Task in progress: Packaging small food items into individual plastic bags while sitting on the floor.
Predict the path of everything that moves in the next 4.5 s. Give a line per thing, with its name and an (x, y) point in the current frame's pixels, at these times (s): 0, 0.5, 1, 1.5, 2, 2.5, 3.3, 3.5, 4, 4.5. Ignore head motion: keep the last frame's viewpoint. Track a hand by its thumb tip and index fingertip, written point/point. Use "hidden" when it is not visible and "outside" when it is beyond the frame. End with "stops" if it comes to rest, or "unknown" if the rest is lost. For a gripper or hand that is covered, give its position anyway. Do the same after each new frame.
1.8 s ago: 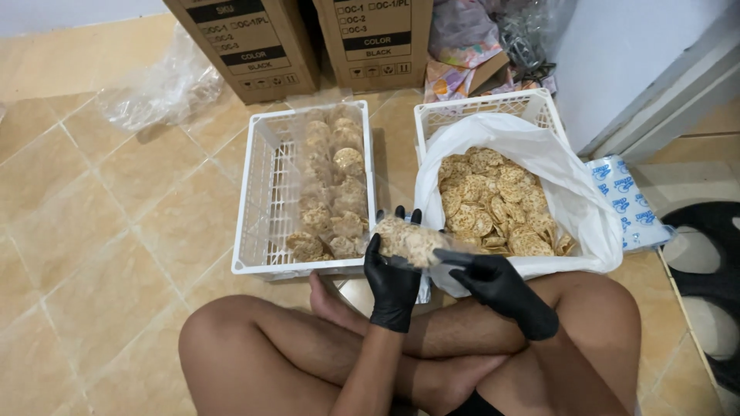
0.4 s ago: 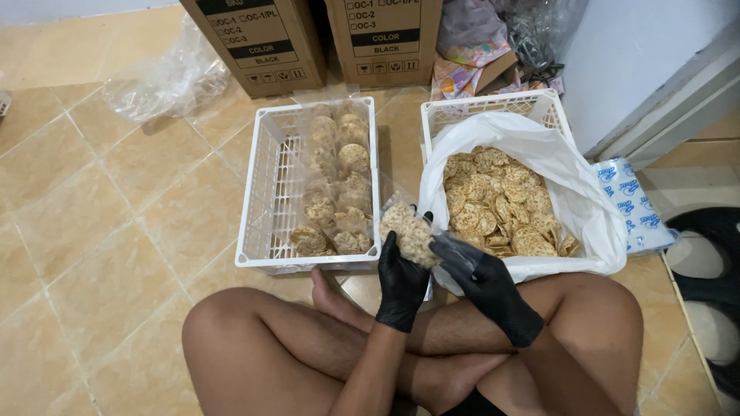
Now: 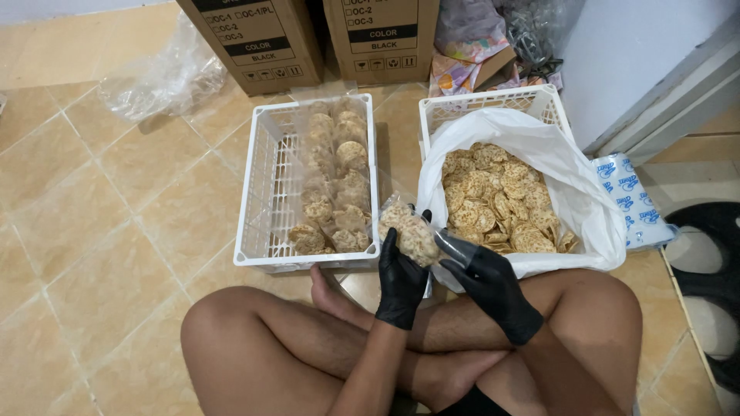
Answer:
clear plastic bag of round crackers: (412, 232) (410, 231) (408, 232) (409, 236) (408, 248) (407, 243) (406, 246) (409, 243) (405, 242) (425, 247)
round tan cracker: hidden hidden hidden hidden hidden hidden (480, 220) (485, 242) (450, 259) (443, 248)
left hand: (395, 221)/(409, 214) (397, 215)/(411, 209) (396, 220)/(406, 216) (383, 218)/(397, 209) (378, 224)/(395, 211) (374, 221)/(391, 212) (374, 226)/(407, 213) (371, 226)/(400, 215) (363, 223)/(391, 211) (384, 217)/(421, 209)
right hand: (436, 264)/(436, 248) (442, 272)/(439, 259) (427, 254)/(429, 244) (442, 263)/(444, 241) (442, 264)/(436, 253) (474, 203)/(472, 197) (492, 226)/(503, 220) (492, 246)/(504, 242) (470, 267)/(477, 262) (457, 260)/(454, 255)

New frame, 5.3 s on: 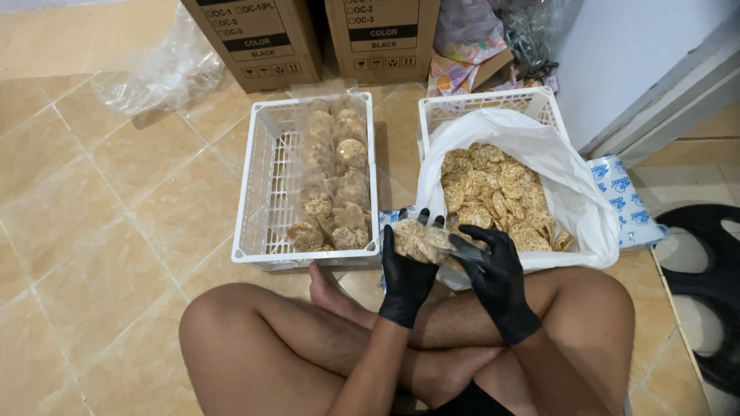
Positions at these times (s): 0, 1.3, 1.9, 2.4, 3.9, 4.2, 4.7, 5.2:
clear plastic bag of round crackers: (424, 243) (434, 239) (429, 238) (428, 235) (398, 223) stops
left hand: (392, 212)/(426, 211) (415, 219)/(430, 216) (412, 217)/(425, 212) (393, 216)/(417, 204) (381, 225)/(398, 218) (384, 226)/(399, 220) (381, 221)/(396, 211) (382, 219)/(394, 222)
right hand: (456, 251)/(457, 235) (472, 242)/(474, 233) (475, 235)/(478, 226) (458, 251)/(466, 227) (470, 192)/(469, 186) (456, 222)/(462, 218) (483, 204)/(481, 200) (489, 201)/(488, 194)

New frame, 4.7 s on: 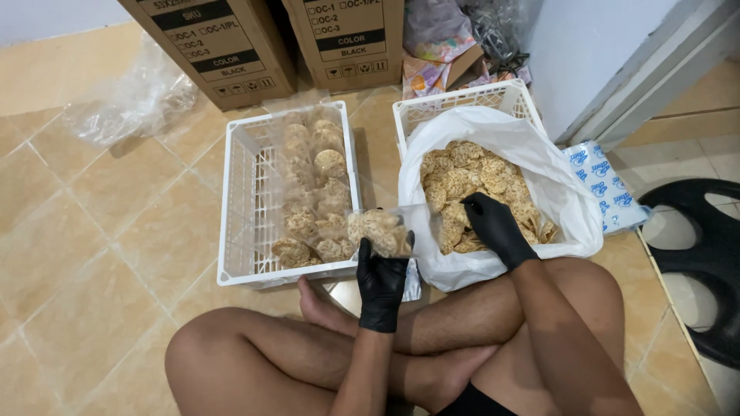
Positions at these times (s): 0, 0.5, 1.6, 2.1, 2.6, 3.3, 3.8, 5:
clear plastic bag of round crackers: (382, 231) (379, 232) (377, 231) (381, 235) (403, 237) (391, 238) (371, 241) (149, 257)
round tan cracker: (457, 215) (460, 213) (453, 230) (456, 224) (438, 223) hidden hidden hidden
left hand: (363, 234)/(377, 222) (363, 232)/(376, 234) (361, 233)/(375, 222) (373, 233)/(385, 224) (384, 231)/(397, 235) (349, 234)/(384, 228) (351, 228)/(377, 215) (279, 251)/(257, 214)
right hand: (466, 206)/(463, 201) (470, 202)/(469, 195) (448, 234)/(453, 229) (465, 219)/(468, 203) (455, 221)/(459, 211) (445, 238)/(440, 227) (430, 216)/(424, 210) (243, 234)/(243, 210)

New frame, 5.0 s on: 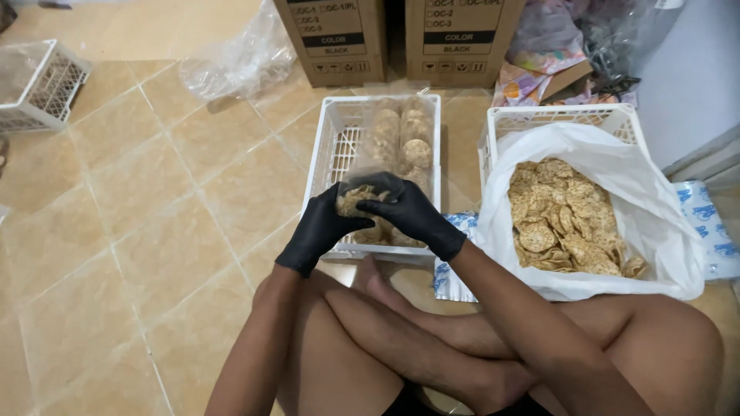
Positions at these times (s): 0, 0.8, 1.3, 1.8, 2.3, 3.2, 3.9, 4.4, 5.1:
clear plastic bag of round crackers: (362, 198) (337, 131) (356, 112) (366, 117) (370, 124) (363, 124) stops
left hand: (377, 226)/(361, 189) (346, 155)/(332, 131) (360, 120)/(346, 108) (364, 114)/(355, 114) (367, 123)/(357, 118) (342, 205)/(341, 203) (371, 244)/(353, 213) (354, 203)/(352, 211) (372, 172)/(374, 137)
right hand: (354, 203)/(355, 181) (347, 109)/(345, 110) (364, 95)/(363, 95) (377, 94)/(376, 98) (362, 162)/(358, 147) (383, 215)/(379, 217) (392, 214)/(391, 209) (458, 228)/(452, 212) (442, 301)/(445, 283)

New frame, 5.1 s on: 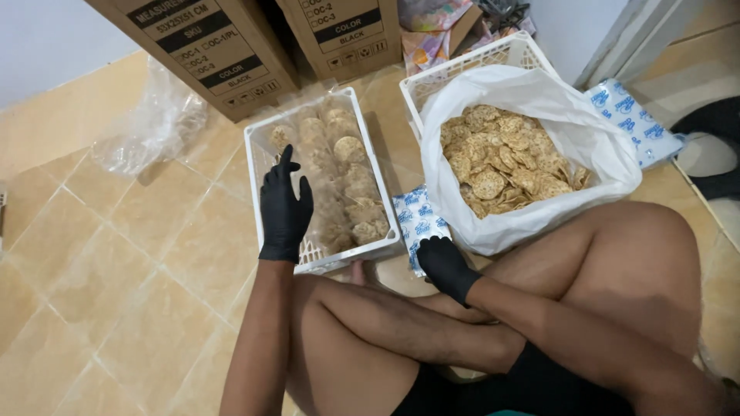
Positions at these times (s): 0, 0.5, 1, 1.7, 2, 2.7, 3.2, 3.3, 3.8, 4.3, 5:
empty clear plastic bag: hidden hidden (425, 232) (462, 210) (463, 204) (470, 191) (474, 187) (469, 189) (436, 215) (440, 222) (436, 223)
left hand: (304, 180)/(289, 146) (289, 187)/(273, 153) (434, 248)/(419, 203) (427, 243)/(426, 238) (412, 219)/(408, 216) (414, 217)/(410, 216) (437, 209)/(430, 207) (430, 209)/(423, 212) (439, 215)/(426, 211) (436, 219)/(426, 213) (423, 222)/(419, 216)
right hand: (431, 275)/(427, 257) (426, 261)/(433, 262) (432, 232)/(430, 231) (497, 168)/(492, 175) (510, 166)/(502, 173) (511, 165)/(505, 170) (513, 159)/(507, 164) (508, 161)/(502, 165) (435, 238)/(442, 217) (456, 205)/(452, 204) (452, 216)/(451, 213)

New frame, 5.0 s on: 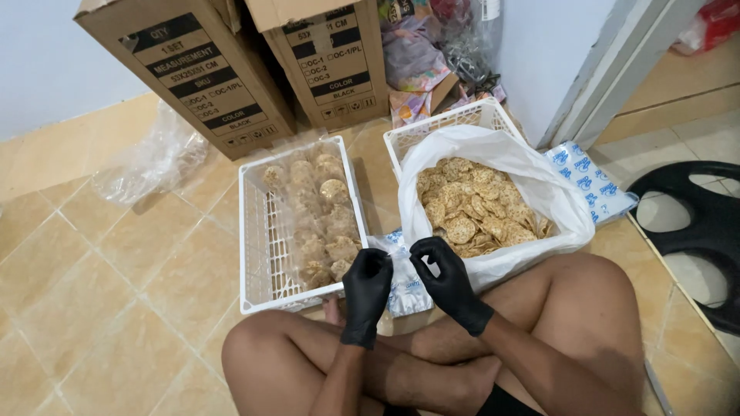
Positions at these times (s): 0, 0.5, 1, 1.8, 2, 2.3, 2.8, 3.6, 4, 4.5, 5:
empty clear plastic bag: (399, 261) (379, 251) (385, 245) (391, 240) (391, 236) (393, 239) (385, 245) (370, 274) (389, 279) stops
left hand: (389, 260)/(384, 255) (386, 255)/(380, 247) (390, 253)/(386, 246) (408, 260)/(406, 248) (415, 266)/(412, 253) (422, 275)/(416, 256) (410, 271)/(372, 250) (347, 262)/(339, 239) (382, 266)/(378, 243) (379, 273)/(381, 247) (370, 268)/(370, 244)
right hand: (413, 256)/(411, 253) (397, 291)/(384, 269) (403, 279)/(393, 254) (414, 271)/(409, 254) (418, 272)/(410, 259) (418, 255)/(397, 241) (414, 269)/(399, 249) (392, 308)/(381, 292) (390, 309)/(376, 290) (396, 305)/(379, 280) (386, 317)/(373, 286)

